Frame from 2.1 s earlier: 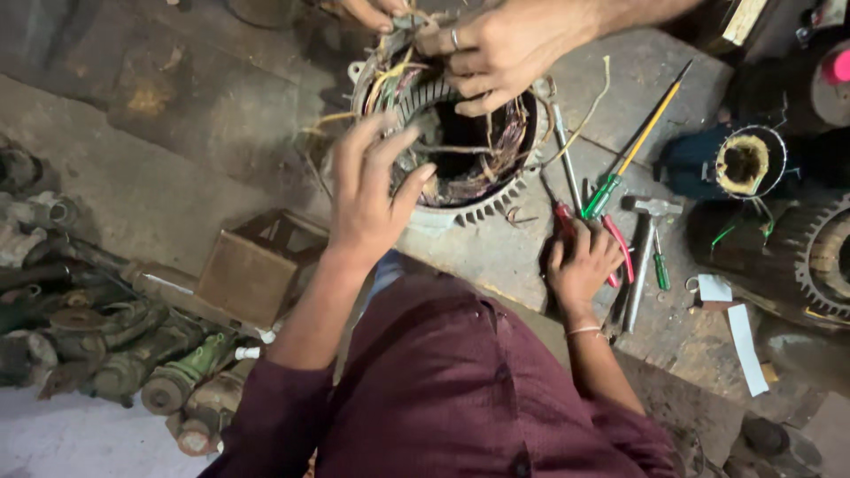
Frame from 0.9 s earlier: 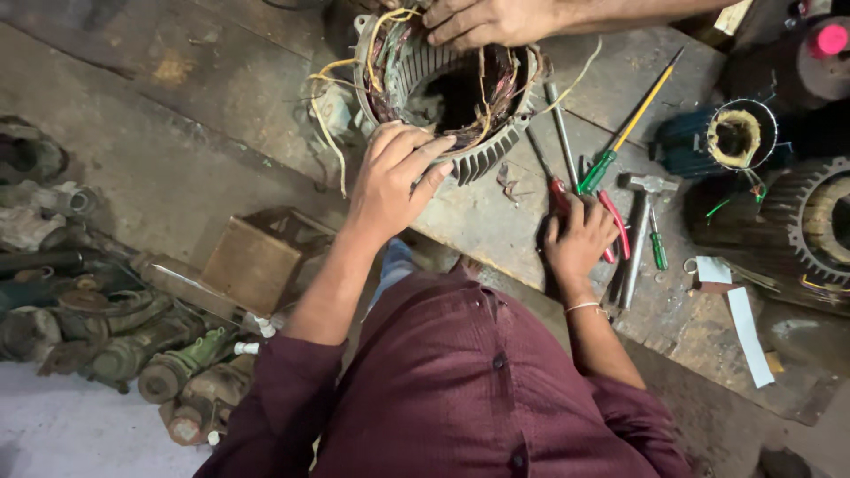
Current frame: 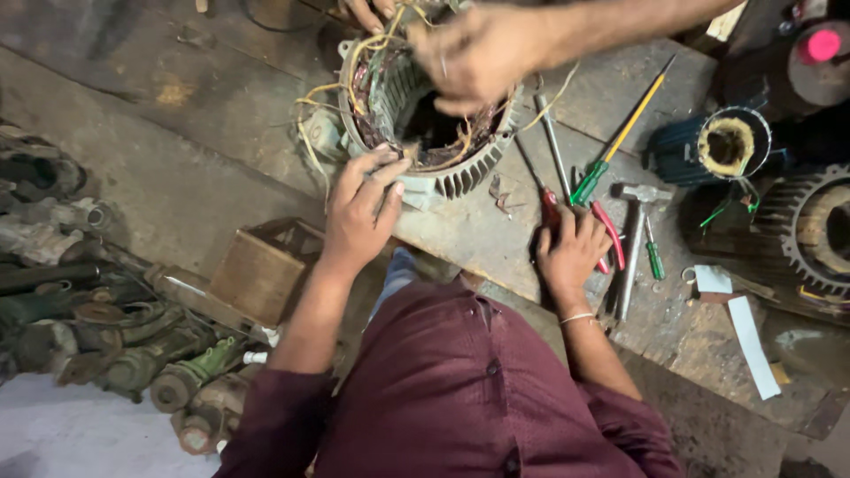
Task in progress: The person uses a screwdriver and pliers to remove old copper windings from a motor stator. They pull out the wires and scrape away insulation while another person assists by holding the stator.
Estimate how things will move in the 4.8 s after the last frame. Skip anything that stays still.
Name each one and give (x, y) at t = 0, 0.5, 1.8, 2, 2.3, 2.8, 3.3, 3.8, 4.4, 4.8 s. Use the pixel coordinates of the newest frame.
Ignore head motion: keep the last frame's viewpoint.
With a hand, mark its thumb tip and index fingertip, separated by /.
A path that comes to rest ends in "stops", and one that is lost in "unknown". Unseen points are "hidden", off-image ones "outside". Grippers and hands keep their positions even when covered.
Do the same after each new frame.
left hand: (399, 188)/(403, 162) (395, 182)/(400, 160) (308, 179)/(300, 157) (296, 206)/(283, 187) (305, 163)/(261, 134) (304, 139)/(278, 103) (254, 112)/(230, 72) (317, 70)/(316, 43) (317, 58)/(316, 38) (316, 58)/(318, 42)
right hand: (545, 230)/(562, 205) (545, 228)/(562, 203) (579, 234)/(589, 217) (557, 245)/(572, 233) (554, 239)/(567, 244) (545, 229)/(560, 227) (544, 229)/(562, 223) (547, 222)/(563, 218) stops

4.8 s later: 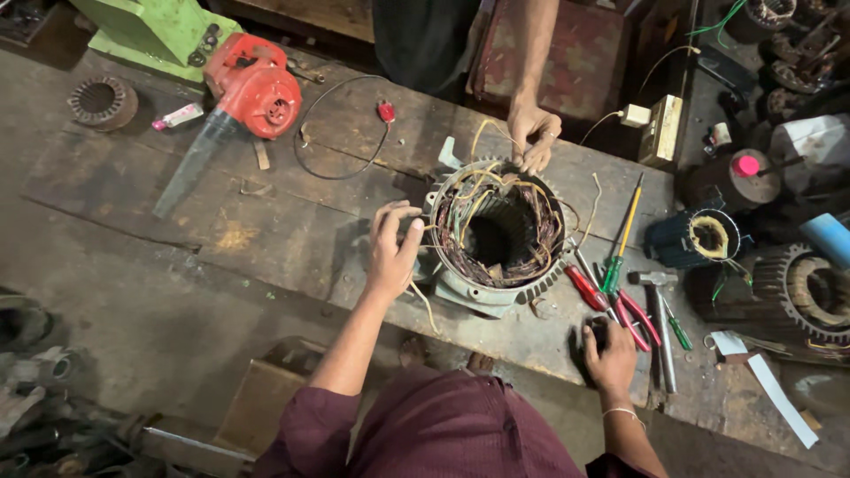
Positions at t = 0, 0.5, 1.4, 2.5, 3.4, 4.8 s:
dark metal cutting pliers: hidden hidden (352, 219) (582, 331) (573, 285) (540, 311)
bunch of tan sleeved wires: (538, 206) (538, 206) (538, 206) (526, 232) (534, 228) (531, 241)
left hand: (417, 223)/(415, 212) (406, 210)/(392, 193) (338, 212)/(328, 214) (517, 247)/(511, 251) (549, 249)/(536, 241) (521, 266)/(507, 255)
right hand: (586, 328)/(598, 322) (588, 331)/(599, 324) (607, 335)/(619, 324) (577, 347)/(582, 351) (579, 307)/(598, 287) (553, 343)/(563, 328)

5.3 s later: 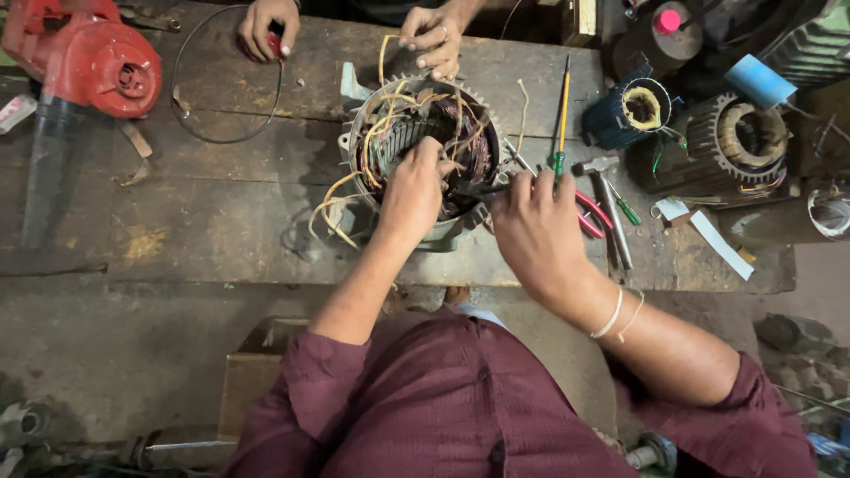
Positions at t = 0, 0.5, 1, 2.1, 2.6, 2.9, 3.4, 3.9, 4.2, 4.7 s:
dark metal cutting pliers: (481, 193) (462, 198) (519, 154) (514, 161) (495, 118) (502, 111) (497, 121) (492, 122) (497, 124) (491, 112)
left hand: (438, 162)/(435, 154) (449, 153)/(437, 149) (454, 154)/(446, 156) (439, 142)/(433, 146) (447, 151)/(440, 146) stops
right hand: (510, 215)/(518, 206) (483, 211)/(488, 207) (539, 185)/(537, 161) (527, 189)/(538, 178) (516, 134)/(519, 121) (522, 136)/(529, 113) (517, 142)/(520, 127) (502, 144)/(513, 124) (507, 149)/(519, 133) (512, 128)/(518, 121)

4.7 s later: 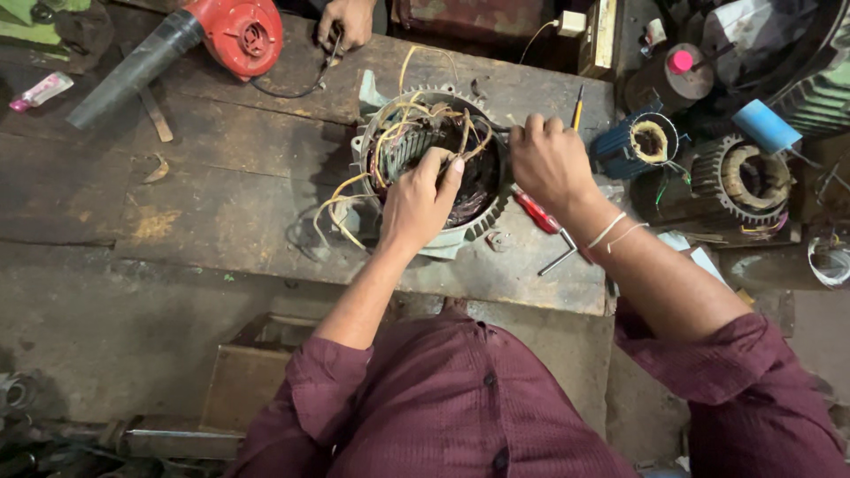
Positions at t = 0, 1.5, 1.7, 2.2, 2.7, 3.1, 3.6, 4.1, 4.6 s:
dark metal cutting pliers: (503, 131) (508, 182) (492, 178) (489, 172) (525, 176) (493, 172) (463, 201) (458, 198) (451, 184)
bunch of tan sleeved wires: (469, 141) (459, 139) (458, 139) (453, 140) (431, 118) (430, 110) (441, 114) (451, 113) (431, 108)
left hand: (458, 161)/(449, 159) (450, 160)/(443, 166) (449, 161)/(441, 165) (447, 160)/(441, 161) (417, 132)/(430, 144) (419, 119)/(428, 134) (434, 116)/(433, 136) (445, 115)/(445, 133) (419, 78)/(433, 107)
right hand: (522, 149)/(529, 143) (544, 200)/(552, 181) (520, 189)/(535, 161) (515, 185)/(533, 162) (554, 186)/(563, 179) (532, 179)/(532, 168) (488, 214)/(491, 201) (482, 210)/(483, 195) (476, 199)/(480, 179)

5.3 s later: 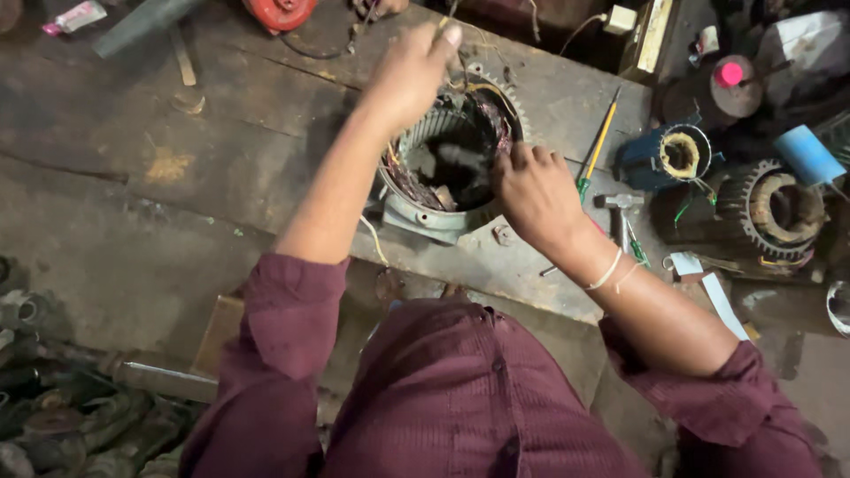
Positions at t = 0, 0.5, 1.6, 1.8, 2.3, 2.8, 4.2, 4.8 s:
dark metal cutting pliers: (475, 161) (501, 132) hidden hidden (543, 147) (545, 174) (512, 105) (520, 108)
bunch of tan sleeved wires: (462, 60) (481, 31) (447, 110) (441, 108) (231, 54) hidden (293, 75) (293, 75)
yellow lead wire bundle with insulation: (424, 70) (424, 70) (424, 70) (424, 70) (424, 70) (424, 70) (426, 52) (432, 57)
left hand: (454, 31)/(446, 62) (453, 43)/(442, 74) (425, 114)/(418, 142) (418, 114)/(413, 139) (177, 53)/(209, 66) (306, 46)/(288, 17) (428, 41)/(426, 33) (432, 52)/(435, 16)
right hand: (502, 181)/(505, 163) (508, 145)/(520, 133) (500, 124)/(512, 94) (507, 125)/(515, 118) (552, 176)/(568, 169) (547, 203)/(559, 190) (516, 133)/(538, 122) (530, 125)/(544, 120)

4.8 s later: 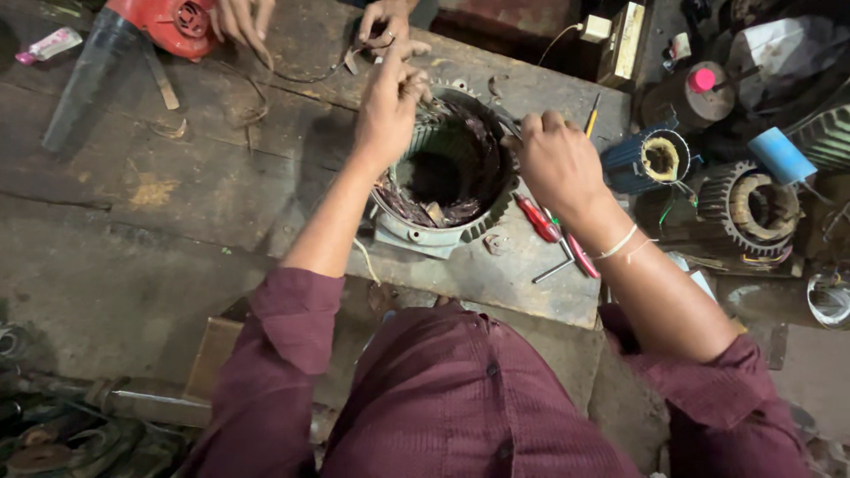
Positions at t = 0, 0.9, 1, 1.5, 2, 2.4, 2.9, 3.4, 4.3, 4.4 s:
dark metal cutting pliers: (509, 126) (497, 120) (496, 119) (472, 119) (465, 116) (487, 131) (477, 122) (496, 136) (468, 120) (473, 122)
yellow lead wire bundle with insulation: (420, 82) (438, 76) (435, 71) (438, 78) (432, 80) (425, 80) (417, 87) (440, 90) (420, 87) (403, 75)
left hand: (419, 78)/(421, 44) (431, 77)/(425, 66) (428, 79)/(422, 70) (432, 80)/(425, 76) (433, 79)/(430, 70) (432, 73)/(425, 71) (410, 65)/(406, 71) (428, 94)/(427, 92) (425, 91)/(423, 91) (397, 70)/(400, 76)
right hand: (519, 143)/(533, 137) (509, 124)/(514, 119) (512, 126)/(520, 125) (498, 132)/(507, 112) (486, 136)/(492, 122) (503, 153)/(524, 146) (496, 142)/(507, 134) (512, 163)/(525, 157) (481, 135)/(492, 137) (474, 144)/(499, 147)

